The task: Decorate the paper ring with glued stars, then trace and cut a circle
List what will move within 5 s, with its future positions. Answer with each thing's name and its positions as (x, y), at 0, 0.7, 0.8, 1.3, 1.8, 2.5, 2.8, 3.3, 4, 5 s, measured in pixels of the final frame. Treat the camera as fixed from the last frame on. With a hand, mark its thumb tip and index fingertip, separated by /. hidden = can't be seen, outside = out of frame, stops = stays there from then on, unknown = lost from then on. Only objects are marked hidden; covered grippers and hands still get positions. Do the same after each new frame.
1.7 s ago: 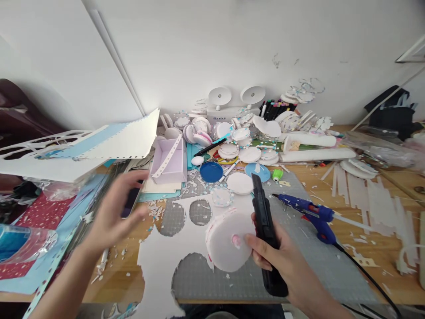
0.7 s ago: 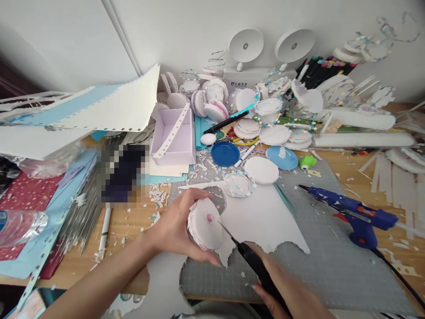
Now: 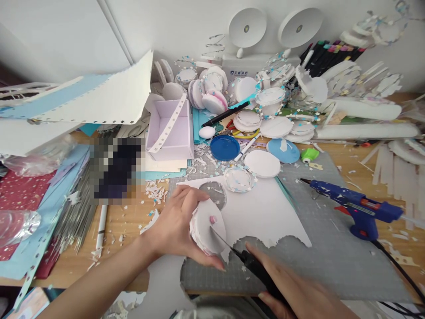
thick layered white foam disc: (208, 228) (207, 227) (207, 227) (202, 228) (200, 236) (204, 221) (203, 230) (213, 242) (209, 245) (204, 244)
black utility knife: (256, 268) (245, 251) (245, 250) (240, 244) (239, 249) (244, 247) (250, 254) (262, 252) (281, 249) (260, 243)
small pink piece: (212, 219) (212, 219) (212, 219) (209, 218) (208, 226) (209, 214) (210, 221) (222, 233) (214, 245) (209, 245)
left hand: (219, 264)/(211, 201) (219, 264)/(211, 200) (219, 267)/(210, 200) (215, 273)/(206, 202) (201, 268)/(214, 209) (223, 258)/(203, 193) (218, 270)/(209, 193) (213, 286)/(212, 199) (213, 205)/(247, 261) (216, 210)/(241, 265)
right hand: (267, 285)/(249, 244) (260, 265)/(241, 236) (259, 260)/(239, 235) (256, 257)/(239, 229) (255, 262)/(237, 233) (257, 267)/(242, 234) (265, 268)/(243, 239) unknown

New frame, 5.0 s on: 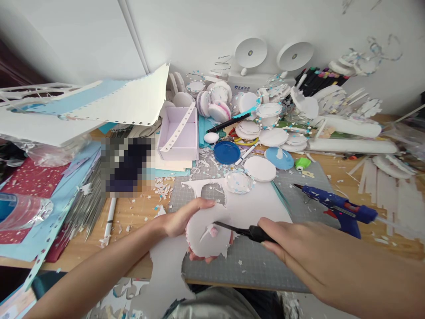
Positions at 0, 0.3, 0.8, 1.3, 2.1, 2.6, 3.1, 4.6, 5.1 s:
thick layered white foam disc: (208, 230) (208, 234) (206, 225) (207, 222) (204, 218) (205, 224) (202, 238) (228, 252) (115, 253)
black utility knife: (256, 234) (254, 239) (274, 228) (260, 235) (241, 236) (245, 240) (252, 235) (293, 209) (293, 209)
small pink piece: (212, 231) (214, 236) (211, 225) (212, 223) (209, 216) (211, 224) (202, 236) (258, 269) (268, 238)
left hand: (220, 201)/(239, 250) (217, 203)/(237, 250) (211, 196)/(237, 237) (207, 194)/(233, 225) (201, 196)/(232, 212) (205, 196)/(235, 230) (210, 197)/(227, 244) (254, 237)/(249, 278) (110, 254)/(120, 248)
right hand: (270, 243)/(260, 233) (268, 246)/(260, 247) (292, 246)/(276, 237) (279, 247)/(264, 239) (247, 243)/(250, 257) (254, 246)/(260, 266) (264, 242)/(258, 241) (269, 279)/(267, 283) (272, 242)/(264, 241)

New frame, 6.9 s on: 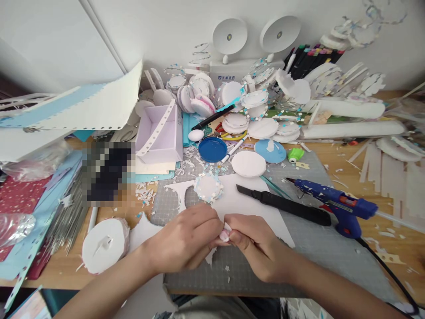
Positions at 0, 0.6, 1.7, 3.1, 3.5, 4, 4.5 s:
small pink piece: (224, 235) (222, 225) (222, 221) (228, 230) (223, 223) (224, 233) (224, 234)
left hand: (223, 237)/(217, 245) (223, 230)/(216, 231) (220, 228)/(229, 223) (219, 228)/(223, 238) (223, 226)/(218, 237) (224, 236)/(219, 245) (226, 242)/(220, 248)
right hand: (228, 232)/(245, 248) (225, 226)/(235, 242) (234, 229)/(246, 244) (231, 234)/(242, 245) (230, 229)/(231, 242) (231, 236)/(229, 248) (232, 237)/(233, 252)

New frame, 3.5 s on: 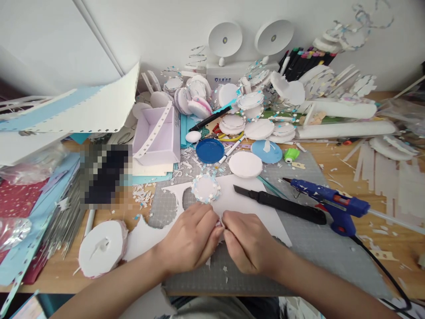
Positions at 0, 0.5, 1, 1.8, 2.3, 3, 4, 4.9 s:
small pink piece: (220, 224) (221, 234) (221, 234) (223, 239) (223, 237) (223, 233) (223, 226) (223, 229)
left hand: (220, 227)/(215, 238) (221, 237)/(216, 246) (223, 242)/(217, 249) (222, 243)/(217, 252) (224, 245)/(219, 250) (224, 241)/(219, 246) (226, 226)/(219, 246) (223, 227)/(215, 247)
right hand: (227, 230)/(228, 242) (228, 236)/(226, 249) (228, 238)/(230, 252) (226, 246)/(234, 256) (225, 241)/(239, 252) (229, 241)/(229, 253) (228, 235)/(229, 245) (230, 223)/(246, 242)

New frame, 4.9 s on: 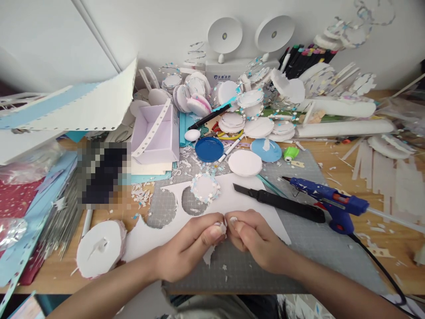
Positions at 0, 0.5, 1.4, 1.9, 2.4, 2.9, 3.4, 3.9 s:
small pink piece: (222, 229) (215, 236) (213, 295) (213, 283) (213, 272) (213, 262) (212, 270) (220, 291)
left hand: (223, 226)/(215, 246) (215, 244)/(216, 251) (216, 293)/(201, 294) (208, 259)/(197, 265) (209, 286)/(208, 281) (215, 272)/(215, 288) (216, 287)/(213, 296) (221, 296)/(210, 309)
right hand: (230, 222)/(246, 241) (228, 228)/(232, 248) (221, 288)/(225, 292) (242, 267)/(238, 279) (223, 271)/(223, 288) (226, 274)/(222, 300) (225, 272)/(236, 294) (233, 276)/(249, 282)

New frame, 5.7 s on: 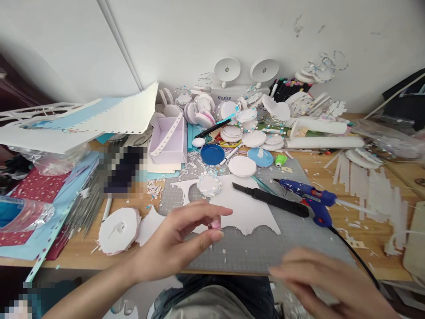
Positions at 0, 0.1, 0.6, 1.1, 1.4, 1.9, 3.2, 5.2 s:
small pink piece: (216, 224) (220, 230) (240, 228) hidden hidden hidden (203, 207) (231, 198)
plain white foam circle: (242, 167) (242, 167) (242, 167) (242, 167) (238, 166) (203, 212) (200, 218) (201, 208)
left hand: (219, 232)/(234, 215) (224, 239)/(237, 215) (173, 229)/(181, 219) (159, 218)/(166, 210) (164, 231)/(176, 225) (191, 184)/(211, 177) (197, 218)/(210, 194) (184, 178)/(218, 191)

